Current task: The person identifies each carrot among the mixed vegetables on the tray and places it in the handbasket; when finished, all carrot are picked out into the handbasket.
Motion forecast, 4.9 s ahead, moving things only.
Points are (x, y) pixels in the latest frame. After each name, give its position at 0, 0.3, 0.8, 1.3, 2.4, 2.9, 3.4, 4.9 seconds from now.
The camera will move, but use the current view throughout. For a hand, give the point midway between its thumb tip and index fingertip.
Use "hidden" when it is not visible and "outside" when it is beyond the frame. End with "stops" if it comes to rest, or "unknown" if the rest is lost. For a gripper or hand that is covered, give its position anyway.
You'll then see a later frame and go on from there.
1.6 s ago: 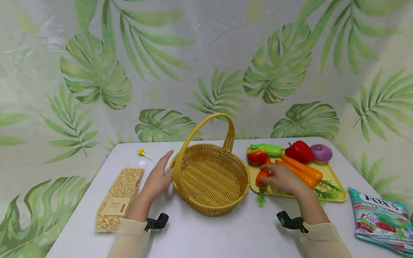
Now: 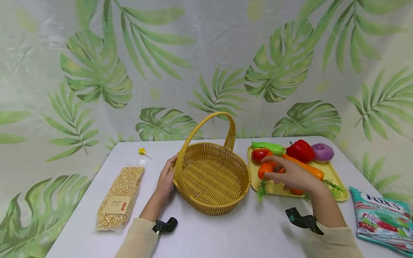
orange carrot with green leaves: (267, 166) (260, 161) (239, 169) (218, 173) (199, 188) stops
right hand: (265, 168) (260, 166) (240, 173) (220, 178) (207, 188) (213, 176) (223, 166) (275, 158)

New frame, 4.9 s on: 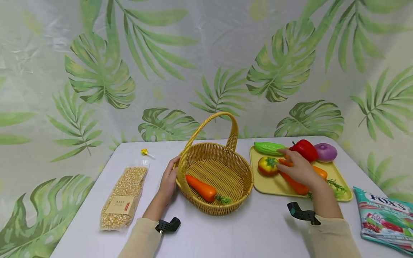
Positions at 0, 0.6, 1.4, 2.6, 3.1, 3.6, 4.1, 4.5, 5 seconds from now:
orange carrot with green leaves: (295, 183) (295, 182) (293, 182) (272, 165) (253, 170) (228, 176) (218, 176) (213, 176) (210, 178)
right hand: (278, 158) (282, 168) (284, 175) (268, 167) (250, 174) (227, 179) (218, 178) stops

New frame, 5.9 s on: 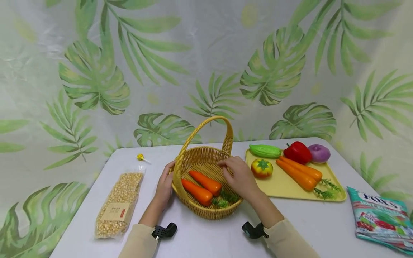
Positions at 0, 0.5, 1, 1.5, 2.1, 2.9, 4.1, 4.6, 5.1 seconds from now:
long orange carrot with green leaves: (297, 175) (297, 175) (297, 175) (297, 175) (297, 177) (293, 181) (292, 166) (275, 158) (260, 161)
right hand: (223, 166) (249, 153) (268, 152) (280, 156) (288, 163) (289, 176) (291, 164) (277, 163) (261, 166)

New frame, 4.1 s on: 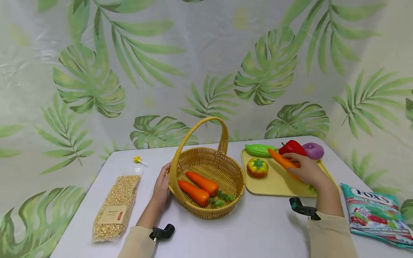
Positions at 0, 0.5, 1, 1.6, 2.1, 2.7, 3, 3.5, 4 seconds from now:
long orange carrot with green leaves: (286, 164) (268, 156) (253, 159) (233, 167) (229, 171) (222, 176) (217, 179) (215, 179) (213, 179)
right hand: (286, 162) (272, 161) (257, 165) (242, 171) (235, 173) (229, 176) (226, 179) (223, 179) (221, 176)

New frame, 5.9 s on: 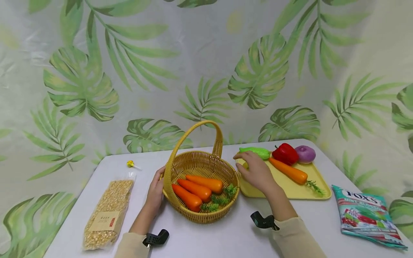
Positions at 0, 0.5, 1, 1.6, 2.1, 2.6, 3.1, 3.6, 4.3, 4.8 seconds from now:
long orange carrot with green leaves: (290, 171) (290, 171) (288, 169) (286, 169) (284, 171) (281, 173) (280, 171) (280, 163) (263, 156) (247, 163)
right hand: (237, 161) (264, 157) (273, 161) (276, 164) (278, 167) (277, 169) (276, 168) (276, 161) (264, 156) (248, 163)

